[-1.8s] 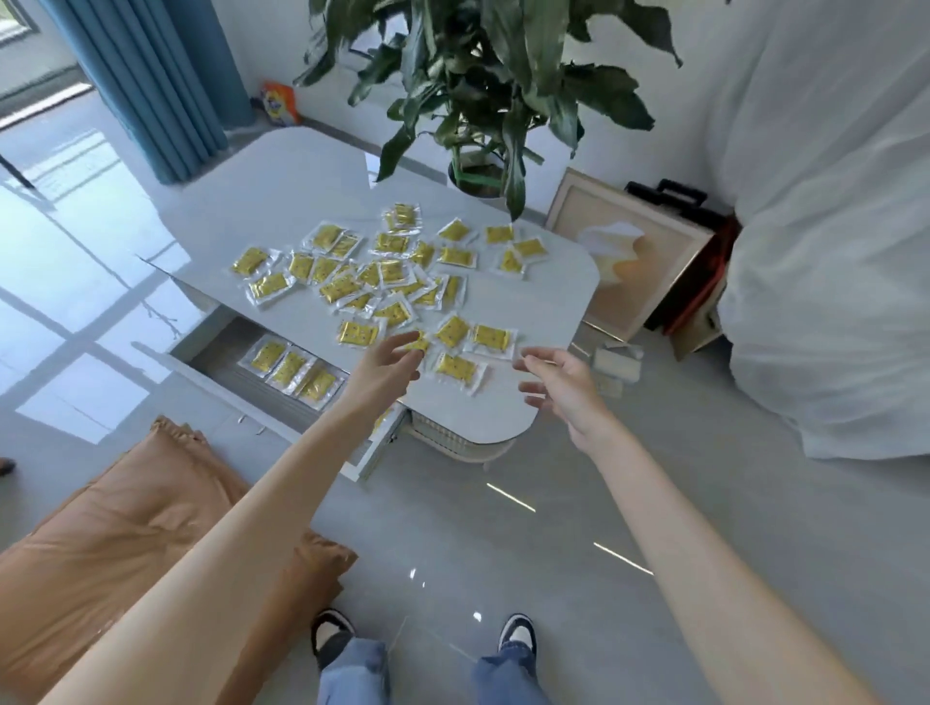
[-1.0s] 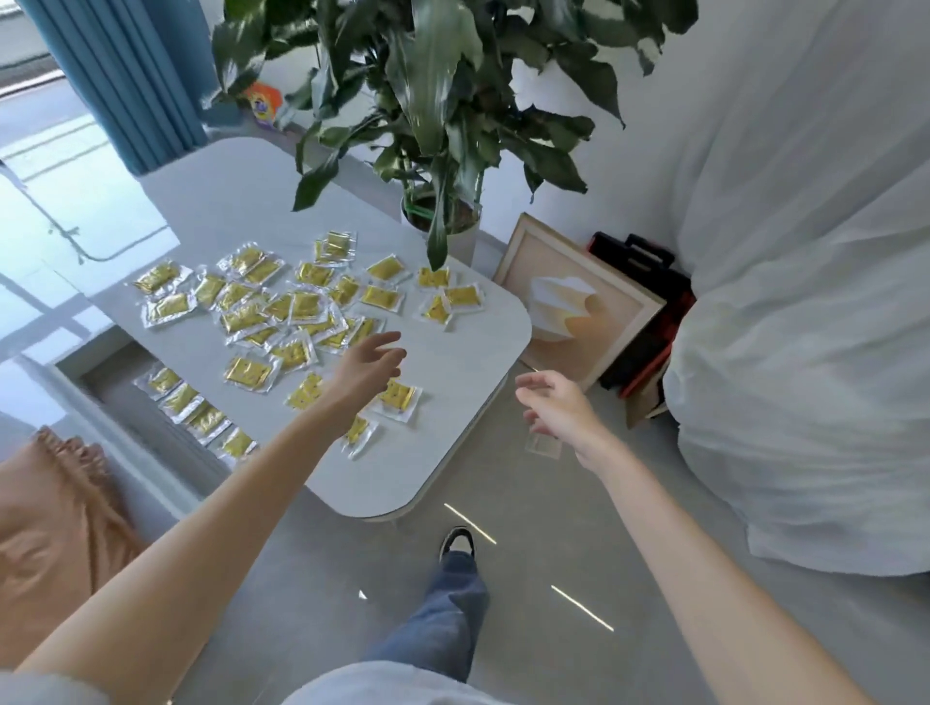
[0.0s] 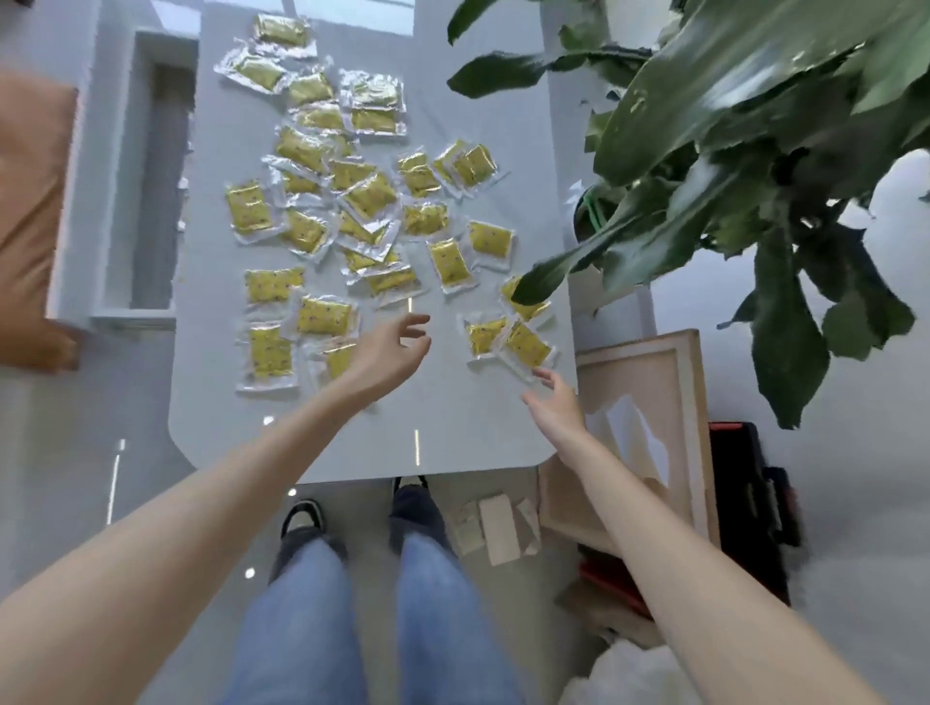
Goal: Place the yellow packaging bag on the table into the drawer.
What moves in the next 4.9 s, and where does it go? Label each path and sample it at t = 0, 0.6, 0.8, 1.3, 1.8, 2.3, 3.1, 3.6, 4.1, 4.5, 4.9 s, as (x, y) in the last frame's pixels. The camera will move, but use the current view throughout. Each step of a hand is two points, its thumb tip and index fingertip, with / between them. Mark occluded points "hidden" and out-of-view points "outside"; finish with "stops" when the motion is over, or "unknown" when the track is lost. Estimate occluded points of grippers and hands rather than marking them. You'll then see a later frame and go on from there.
yellow packet in clear wrapper: (484, 336) (484, 336) (488, 337) (434, 352) (394, 382) (392, 382) (380, 382) (318, 405) outside outside outside
yellow packet in clear wrapper: (526, 346) (526, 346) (520, 345) (484, 388) (451, 405) (447, 404) (440, 352) (412, 384) (167, 468) outside outside
yellow packet in clear wrapper: (526, 298) (526, 298) (526, 298) (492, 333) (448, 344) (448, 344) (440, 356) (408, 389) (178, 466) outside outside
yellow packet in clear wrapper: (341, 360) (341, 360) (341, 360) (341, 360) (333, 378) (327, 383) stops
left hand: (427, 338)/(432, 319) (476, 341)/(475, 302) (489, 355)/(488, 312) (427, 373)/(418, 331) (403, 395)/(381, 355) (402, 396)/(373, 375) (378, 369)/(374, 375) (310, 389)/(307, 394) outside outside outside
right hand: (526, 388)/(533, 369) (518, 327)/(528, 303) (519, 334)/(530, 309) (483, 380)/(496, 351) (444, 415)/(471, 377) (449, 405)/(457, 404) (438, 354)/(459, 350) (406, 392)/(408, 391) (158, 473)/(189, 468) outside outside

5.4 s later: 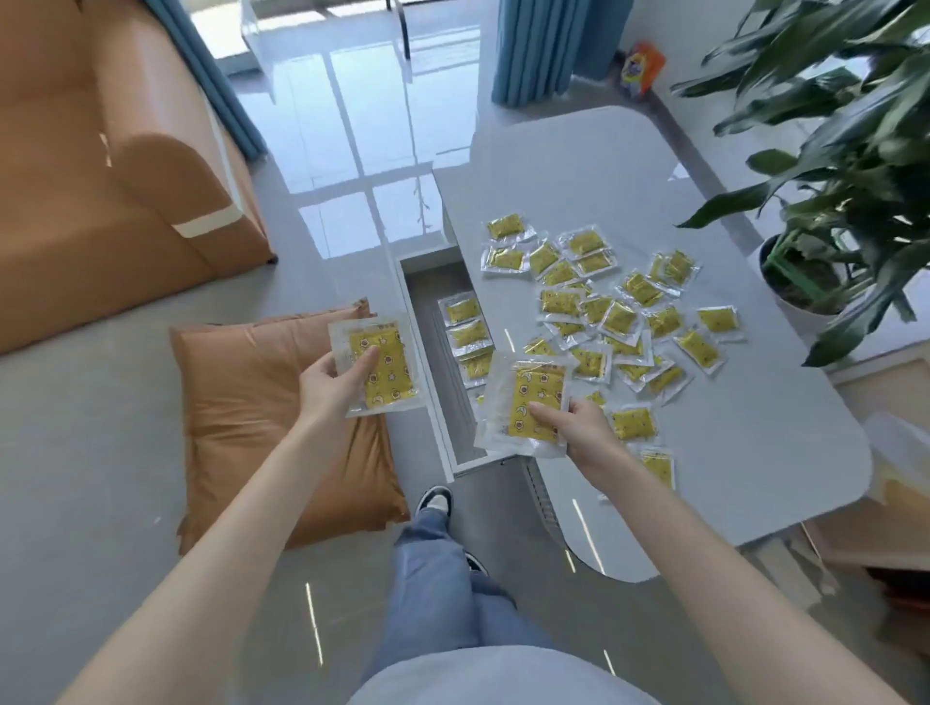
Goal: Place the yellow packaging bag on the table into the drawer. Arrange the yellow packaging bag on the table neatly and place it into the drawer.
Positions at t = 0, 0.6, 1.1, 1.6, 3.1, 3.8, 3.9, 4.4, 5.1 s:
yellow packet in clear wrapper: (381, 363) (469, 274) (512, 300) (527, 310) (484, 272) (432, 280) (436, 280) (450, 281) (441, 278)
yellow packet in clear wrapper: (533, 401) (565, 349) (579, 397) (566, 404) (488, 305) (433, 306) (440, 308) (458, 308) (453, 299)
yellow packet in clear wrapper: (525, 406) (556, 357) (570, 402) (557, 409) (503, 308) (440, 309) (446, 312) (463, 311) (458, 310)
left hand: (378, 350)/(372, 352) (476, 260)/(466, 267) (522, 290)/(508, 296) (538, 306)/(529, 307) (498, 268)/(507, 270) (441, 280)/(448, 275) (447, 279)/(454, 272) (458, 280)/(465, 268) (450, 272)/(463, 271)
right hand: (528, 407)/(528, 405) (554, 357)/(558, 357) (566, 392)/(572, 402) (558, 404)/(561, 411) (505, 305)/(511, 310) (441, 311)/(445, 309) (446, 313)/(452, 314) (462, 311)/(473, 313) (463, 308)/(478, 313)

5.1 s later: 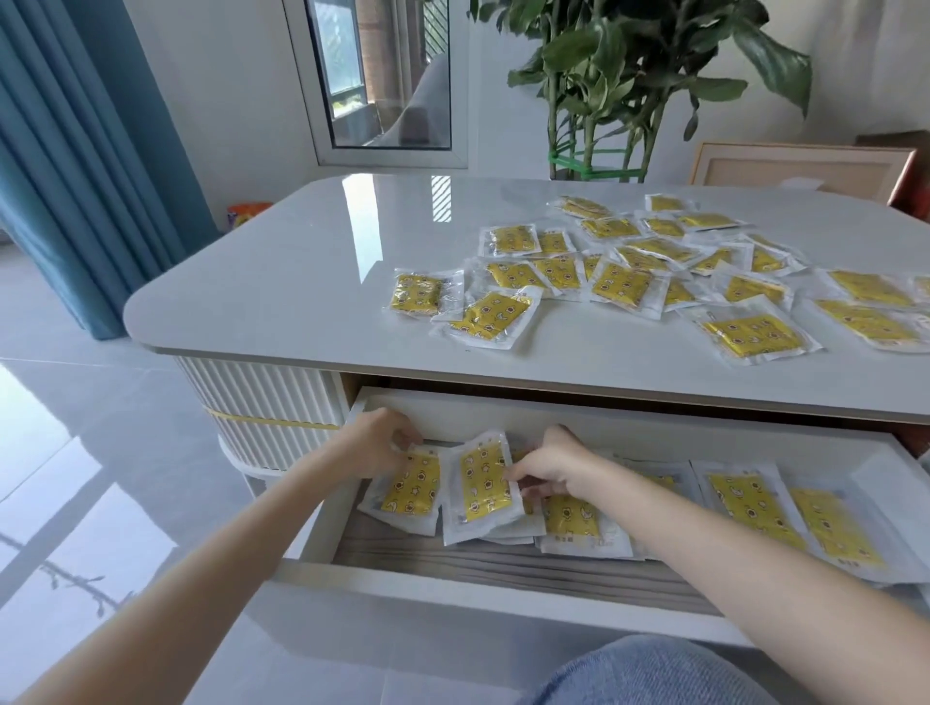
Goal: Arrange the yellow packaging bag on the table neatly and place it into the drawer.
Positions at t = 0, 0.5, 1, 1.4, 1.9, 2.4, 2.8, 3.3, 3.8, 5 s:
yellow packet in clear wrapper: (484, 481) (437, 472) (413, 474) (419, 481) (411, 484) stops
yellow packet in clear wrapper: (491, 499) (501, 499) (499, 492) (492, 488) (498, 478) stops
yellow packets in clear wrappers: (753, 336) (753, 336) (753, 336) (753, 336) (753, 336) (753, 336) (753, 336) (746, 327) (758, 342) (747, 296)
left hand: (404, 462)/(415, 439) (368, 428)/(386, 407) (389, 543)/(437, 449) (417, 524)/(452, 444) (460, 486)/(474, 428) (582, 360)/(586, 319) (646, 307)/(638, 268) (658, 287)/(620, 251) (661, 313)/(620, 257) (643, 284)/(619, 240)
right hand: (502, 478)/(523, 459) (461, 474)/(462, 468) (483, 491)/(473, 459) (485, 529)/(470, 464) (522, 487)/(505, 455) (697, 344)/(673, 333) (743, 336)/(724, 314) (709, 344)/(720, 326) (727, 362)/(754, 280) (718, 292)/(780, 278)

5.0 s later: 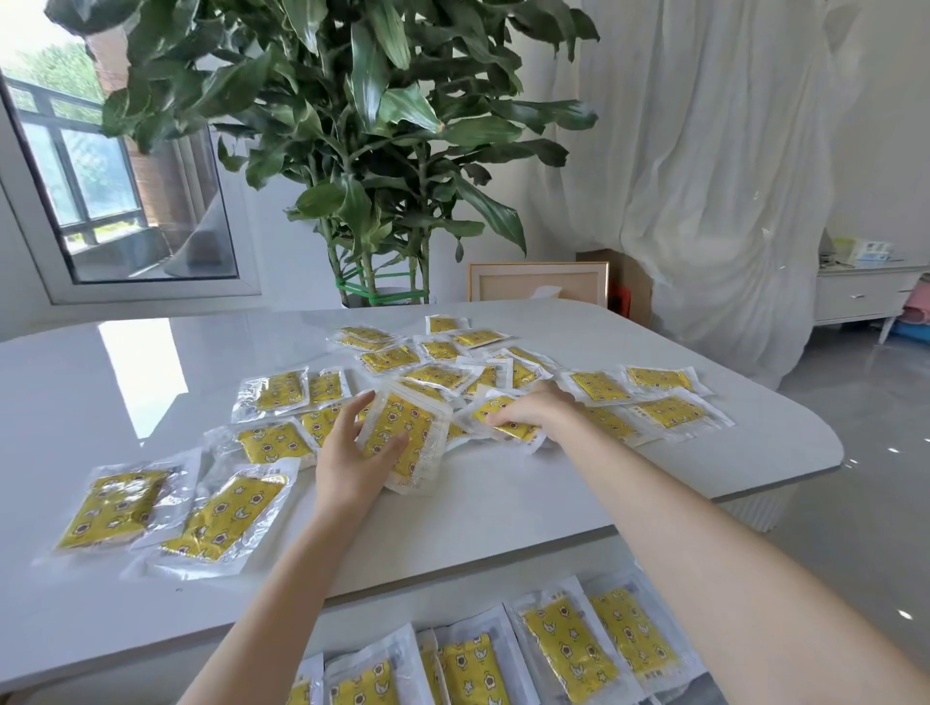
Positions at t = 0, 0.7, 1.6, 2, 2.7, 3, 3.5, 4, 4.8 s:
yellow packet in clear wrapper: (398, 433) (396, 422) outside outside outside outside stops
yellow packets in clear wrappers: (509, 419) (526, 396) outside outside (394, 691) (465, 662) (534, 663) (626, 627) (581, 652)
left hand: (408, 432)/(377, 389) (395, 421)/(388, 415) outside/(292, 687) outside outside/(165, 684) outside/(383, 662) outside/(468, 630) outside/(508, 619) outside/(512, 622)
right hand: (485, 418)/(533, 392) (518, 384)/(550, 369) (434, 685)/(458, 687) outside (382, 679)/(404, 674) (454, 645)/(476, 647) (528, 633)/(562, 639) (659, 616)/(644, 575) (646, 703)/(584, 591)

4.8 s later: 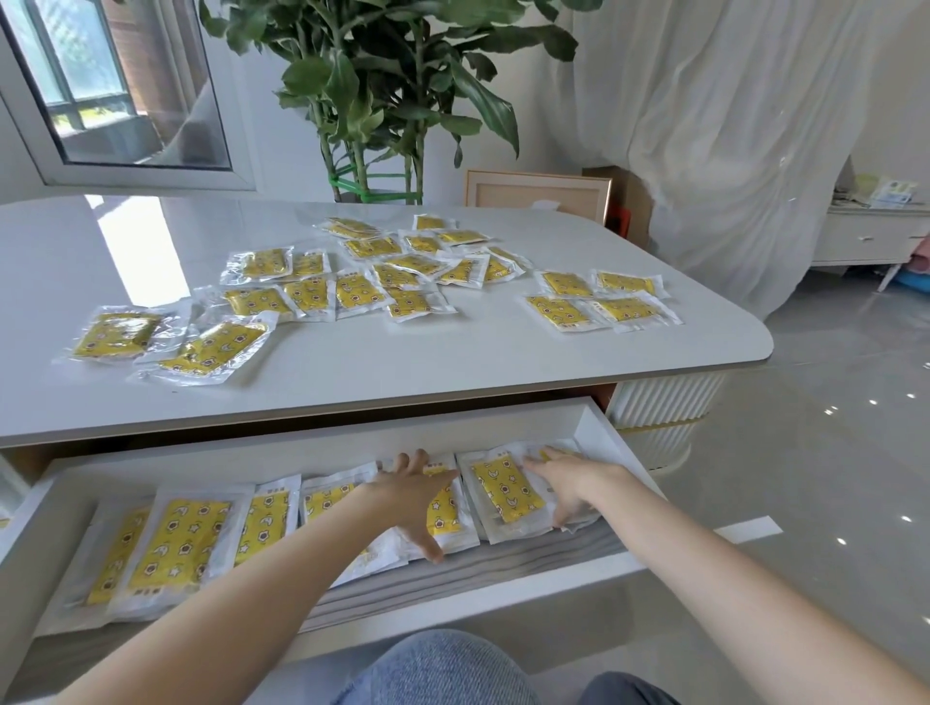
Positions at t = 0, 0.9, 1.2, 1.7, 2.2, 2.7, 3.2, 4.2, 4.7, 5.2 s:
yellow packet in clear wrapper: (118, 334) (118, 334) (118, 334) (115, 318) (94, 310) (110, 297) (100, 297) (130, 403) (240, 529) (287, 526)
yellow packets in clear wrappers: (215, 347) (215, 347) (215, 347) (206, 347) (243, 310) (261, 304) (243, 302) (269, 351) (374, 491) (428, 484)
left hand: (439, 558)/(458, 463) (219, 339)/(231, 317) (147, 321)/(122, 297) (148, 322)/(72, 286) (92, 296)/(76, 298) (106, 283)/(95, 284) (85, 276)/(68, 278) (105, 365)/(127, 369) (235, 511)/(251, 526) (278, 508)/(263, 501)
right hand: (557, 524)/(523, 448) (370, 364)/(356, 350) (240, 335)/(249, 314) (202, 358)/(283, 305) (262, 289)/(273, 285) (219, 297)/(285, 286) (208, 320)/(274, 277) (214, 343)/(270, 331) (354, 490)/(365, 492) (408, 478)/(431, 469)

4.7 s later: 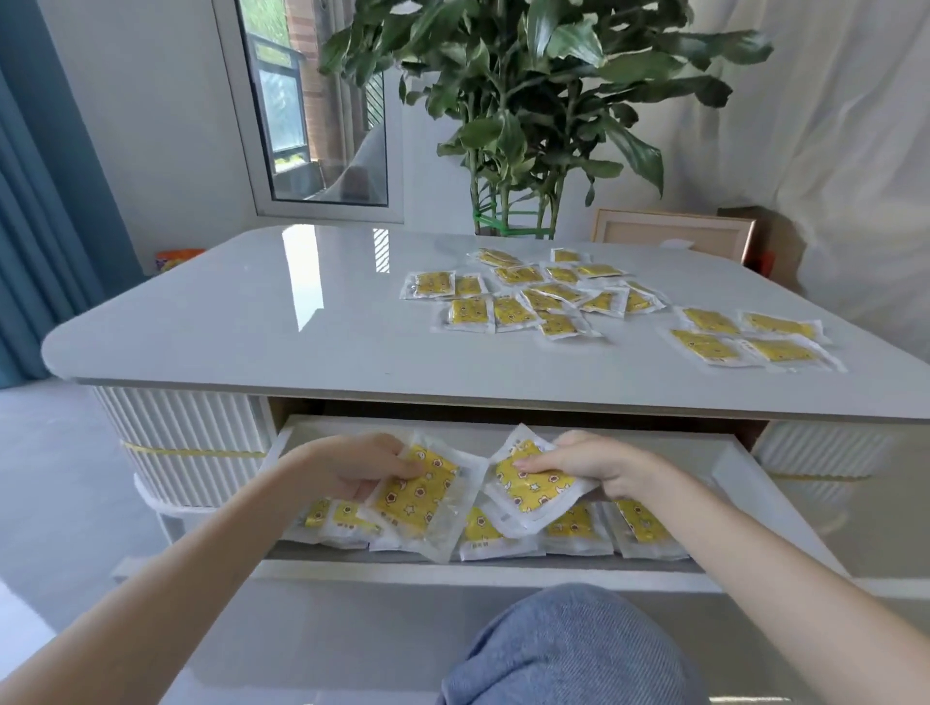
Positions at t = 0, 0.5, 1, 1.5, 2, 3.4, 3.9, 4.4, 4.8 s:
yellow packet in clear wrapper: (418, 490) (438, 501) (442, 505) (481, 509) (472, 509) (439, 499) (439, 499) hidden hidden
yellow packets in clear wrappers: (533, 478) (567, 487) (588, 491) (613, 493) (578, 483) (605, 508) (605, 508) hidden hidden
left hand: (424, 472)/(431, 488) (439, 483)/(424, 476) (473, 477)/(459, 442) (500, 561)/(515, 473) (498, 542)/(515, 458) (555, 427)/(565, 409) (623, 332)/(627, 301) (675, 326)/(668, 302) (661, 326)/(648, 302)
right hand: (513, 475)/(521, 479) (550, 479)/(567, 477) (569, 479)/(603, 474) (602, 484)/(630, 475) (581, 482)/(595, 475) (632, 410)/(619, 403) (722, 351)/(727, 333) (706, 320)/(719, 309) (689, 322)/(695, 309)

